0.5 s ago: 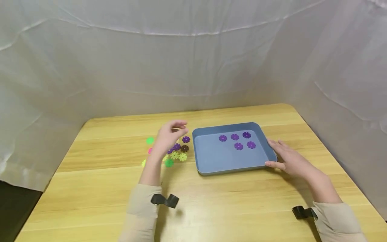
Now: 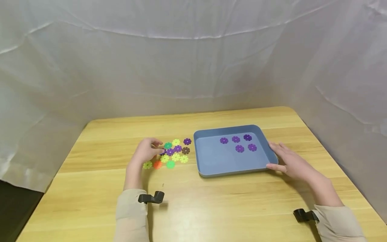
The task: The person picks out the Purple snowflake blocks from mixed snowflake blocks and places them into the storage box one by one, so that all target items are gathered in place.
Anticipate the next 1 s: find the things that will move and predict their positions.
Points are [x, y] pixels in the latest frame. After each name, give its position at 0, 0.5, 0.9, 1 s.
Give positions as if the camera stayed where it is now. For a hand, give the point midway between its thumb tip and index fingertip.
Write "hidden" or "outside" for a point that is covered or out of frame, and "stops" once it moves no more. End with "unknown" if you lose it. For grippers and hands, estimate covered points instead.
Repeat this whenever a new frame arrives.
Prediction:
dark purple snowflake block: [163, 152] [162, 150] [164, 150] [167, 145]

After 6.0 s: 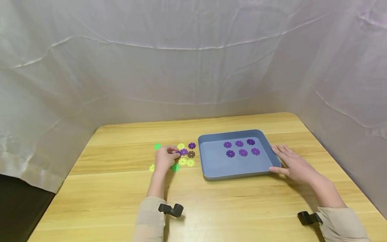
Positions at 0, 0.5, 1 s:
purple snowflake block: [177, 154] [185, 143] [209, 144]
left hand: [180, 152] [184, 142] [205, 141]

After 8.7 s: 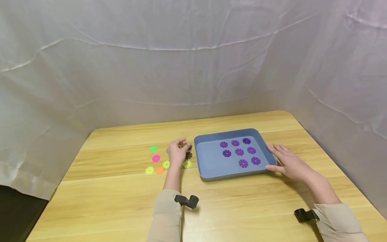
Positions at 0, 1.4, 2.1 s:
dark purple snowflake block: hidden [220, 149] [229, 164]

